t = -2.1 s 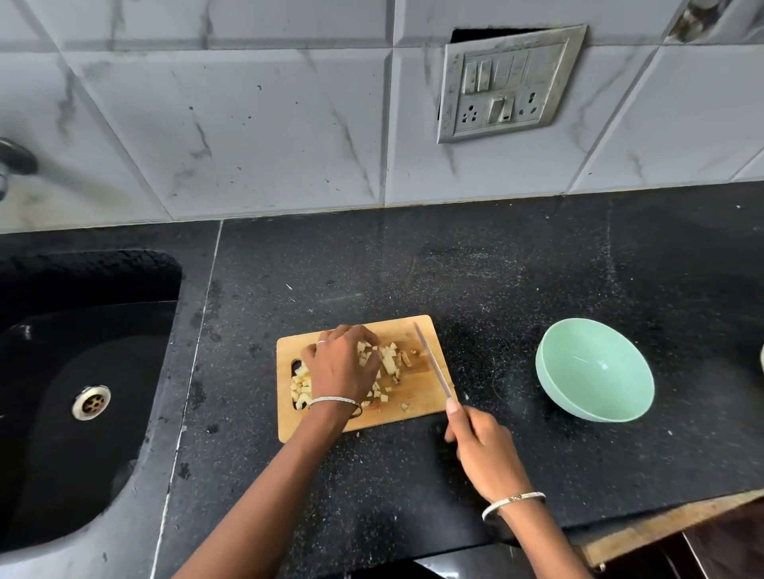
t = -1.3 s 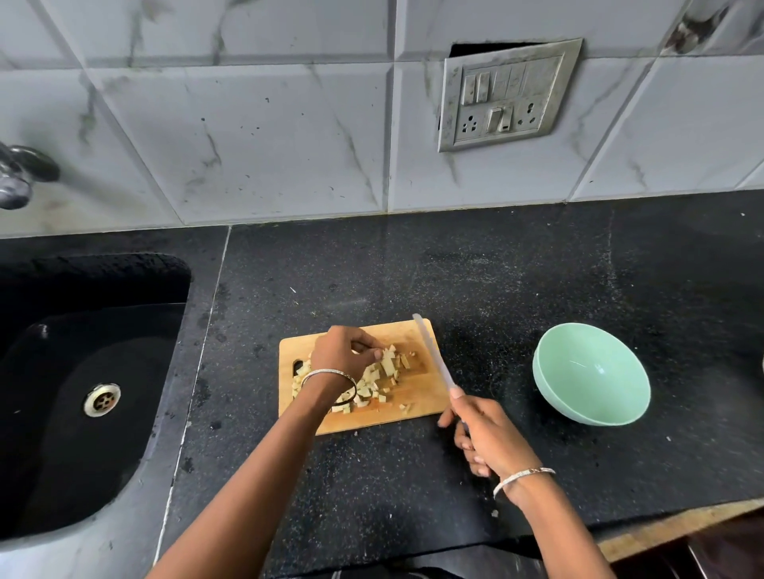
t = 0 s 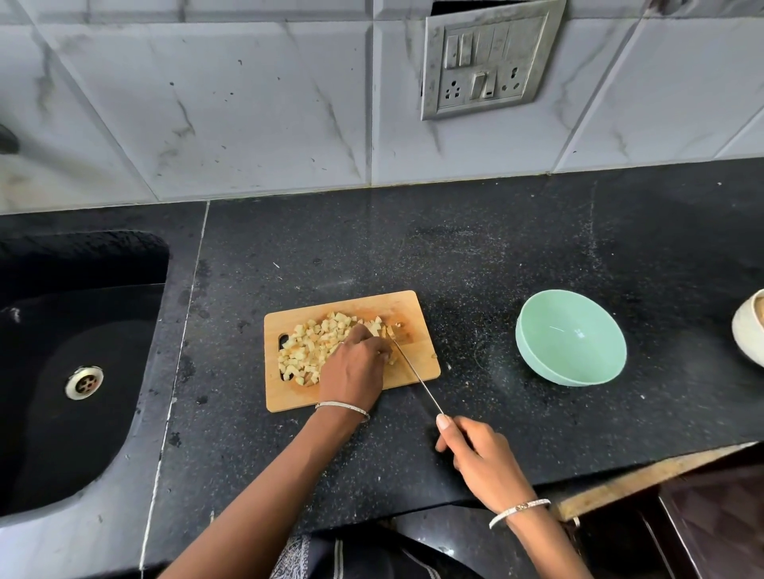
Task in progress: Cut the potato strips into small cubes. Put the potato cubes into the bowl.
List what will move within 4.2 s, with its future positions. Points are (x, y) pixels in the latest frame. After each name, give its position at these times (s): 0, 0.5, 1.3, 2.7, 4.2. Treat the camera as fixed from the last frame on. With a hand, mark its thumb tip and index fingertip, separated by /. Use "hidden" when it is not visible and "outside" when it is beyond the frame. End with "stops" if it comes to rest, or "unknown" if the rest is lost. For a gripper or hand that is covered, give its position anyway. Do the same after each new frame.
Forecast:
knife with black handle: (436, 405) (431, 405) (429, 387) (417, 398) (439, 367)
left hand: (383, 350)/(387, 350) (387, 352)/(386, 354) (383, 346)/(384, 334) (385, 344)/(386, 344) (379, 318)/(383, 317)
right hand: (442, 414)/(441, 450) (440, 413)/(444, 454) (436, 394)/(437, 440) (421, 407)/(426, 430) (447, 375)/(463, 399)

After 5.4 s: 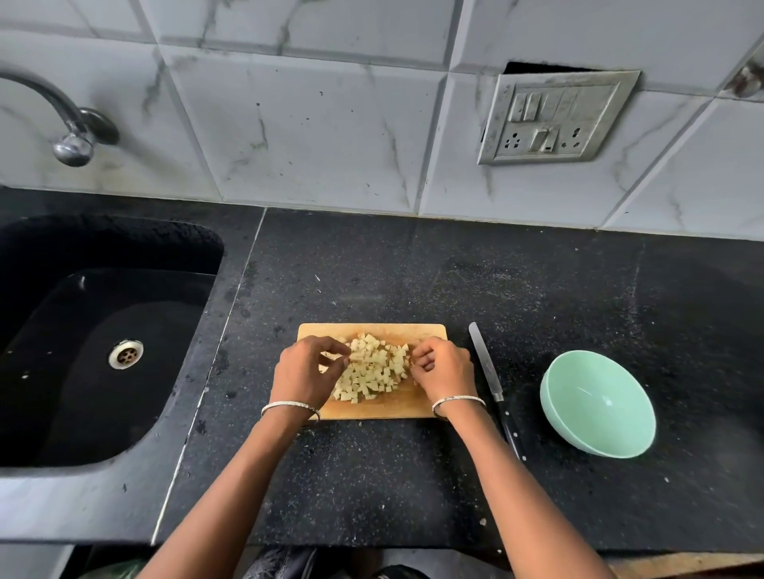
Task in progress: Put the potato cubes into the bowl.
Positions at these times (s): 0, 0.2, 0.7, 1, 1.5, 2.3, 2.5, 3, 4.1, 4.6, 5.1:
bunch of potato cubes: (368, 368) (362, 366) (356, 361) (353, 363) (361, 364) (353, 366) (357, 367) (351, 365) (351, 365) (357, 364) (360, 364)
left hand: (347, 360)/(349, 354) (334, 359)/(332, 345) (345, 393)/(332, 335) (347, 389)/(341, 339) (362, 373)/(367, 348) (369, 331)/(372, 319) (374, 334)/(373, 327) (366, 334)/(380, 327) (340, 362)/(332, 321) (338, 388)/(337, 337) (359, 364)/(355, 337)
right hand: (413, 369)/(412, 359) (421, 365)/(415, 353) (402, 355)/(402, 350) (380, 367)/(404, 345) (375, 389)/(384, 349) (396, 363)/(388, 343) (410, 353)/(402, 346) (358, 376)/(384, 337) (395, 357)/(392, 343) (390, 365)/(401, 351) (383, 350)/(397, 340)

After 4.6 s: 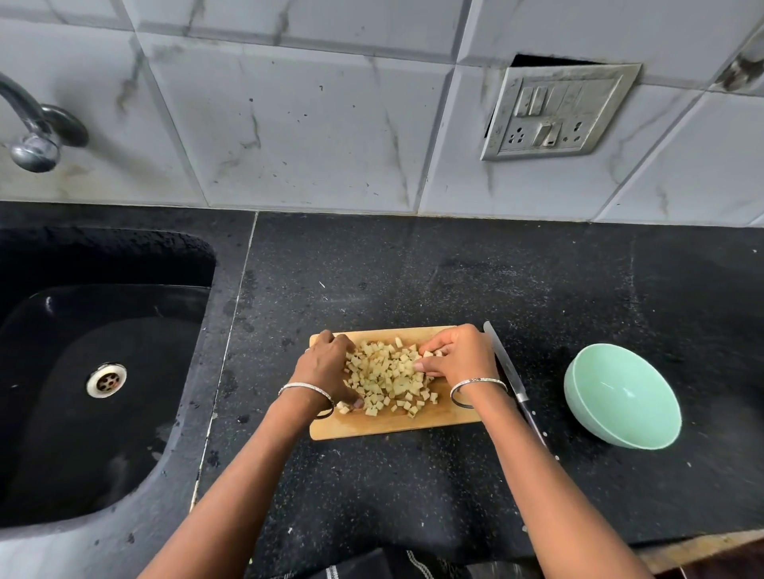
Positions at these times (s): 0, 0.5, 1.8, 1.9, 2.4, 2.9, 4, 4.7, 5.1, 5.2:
bunch of potato cubes: (387, 376) (392, 377) (391, 374) (387, 374) (388, 368) (394, 360) (601, 350) (561, 395) stops
left hand: (361, 402)/(352, 347) (381, 374)/(373, 346) (367, 419)/(350, 342) (368, 414)/(354, 344) (386, 410)/(375, 341) (391, 394)/(382, 345) (605, 391)/(590, 351) (567, 372)/(570, 356) (580, 375)/(601, 368) (586, 380)/(602, 369)
right hand: (413, 372)/(423, 357) (408, 358)/(421, 346) (402, 414)/(434, 346) (392, 423)/(419, 346) (387, 415)/(394, 345) (394, 395)/(395, 347) (609, 394)/(599, 359) (571, 423)/(560, 397) (605, 386)/(583, 380) (592, 390)/(591, 385)

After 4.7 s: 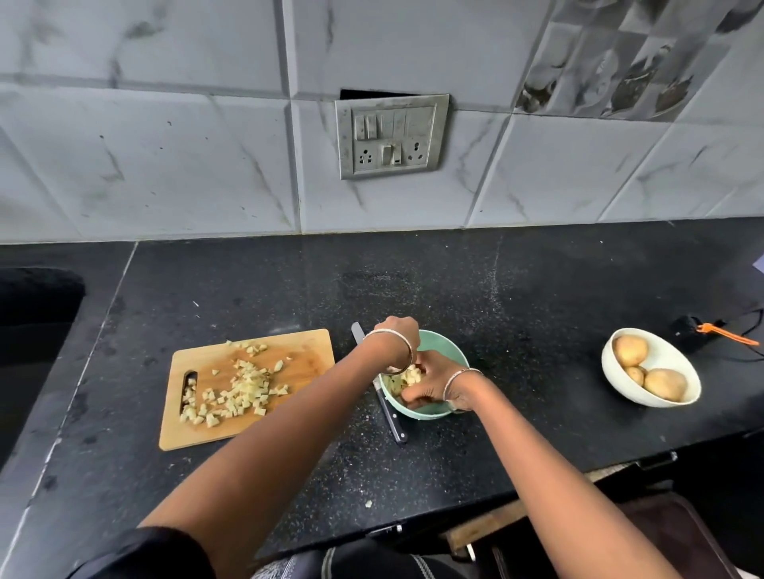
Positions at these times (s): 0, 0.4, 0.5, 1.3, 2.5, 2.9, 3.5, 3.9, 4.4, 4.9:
left hand: (403, 355)/(412, 342) (410, 356)/(424, 347) (414, 359)/(425, 348) (299, 349)/(296, 333) (185, 415)/(189, 401) (149, 403)/(162, 388) (160, 419)/(175, 374) (170, 423)/(170, 377) (167, 422)/(167, 380) (168, 420)/(164, 381)
right hand: (408, 401)/(405, 380) (441, 365)/(427, 362) (433, 371)/(434, 367) (338, 344)/(327, 342) (227, 364)/(230, 364) (188, 401)/(181, 386) (178, 419)/(175, 407) (215, 398)/(212, 399) (175, 411)/(185, 392) (188, 409)/(191, 400)

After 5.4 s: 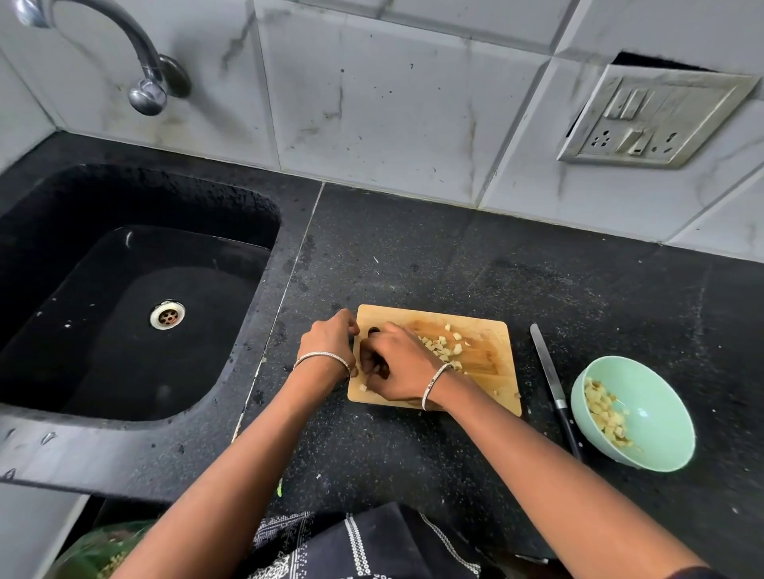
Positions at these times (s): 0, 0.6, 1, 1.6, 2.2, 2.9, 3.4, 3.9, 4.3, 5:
bunch of potato cubes: (442, 349) (442, 349) (442, 349) (442, 349) (442, 349) (423, 374) (431, 368) stops
left hand: (352, 369)/(354, 331) (357, 374)/(353, 333) (353, 371)/(351, 333) (348, 376)/(347, 350) (360, 396)/(355, 378) (404, 397)/(402, 378) (399, 410)/(386, 331) (416, 395)/(406, 342) (419, 408)/(408, 344) (432, 405)/(415, 330)
right hand: (369, 376)/(369, 368) (380, 365)/(383, 358) (366, 379)/(373, 367) (390, 365)/(387, 360) (368, 372)/(367, 367) (429, 362)/(425, 362) (458, 324)/(460, 325) (460, 331)/(467, 340) (481, 359)/(488, 369) (433, 424)/(451, 342)

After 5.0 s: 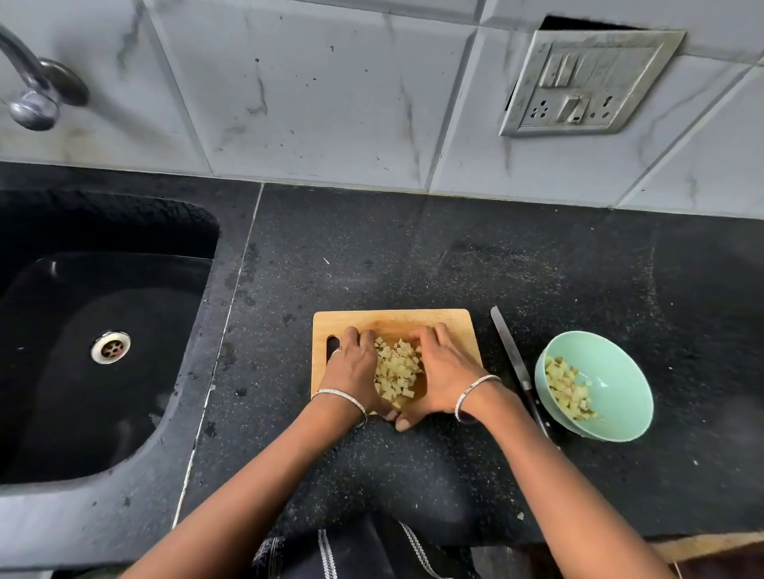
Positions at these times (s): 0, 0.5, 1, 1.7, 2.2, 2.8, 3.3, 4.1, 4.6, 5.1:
bunch of potato cubes: (396, 369) (397, 366) (402, 353) (552, 352) (575, 394) stops
left hand: (397, 409)/(372, 332) (392, 395)/(383, 341) (398, 386)/(390, 350) (549, 386)/(544, 354) (584, 360)/(601, 358) (617, 384)/(615, 361) (382, 354)/(378, 332) (366, 384)/(363, 379) (366, 388)/(373, 381) (386, 405)/(391, 405)
right hand: (398, 429)/(411, 339) (398, 405)/(394, 335) (400, 382)/(398, 339) (554, 391)/(551, 350) (621, 387)/(592, 376) (626, 364)/(603, 356) (447, 337)/(438, 326) (405, 344)/(393, 336) (401, 372)/(392, 365) (424, 361)/(411, 346)

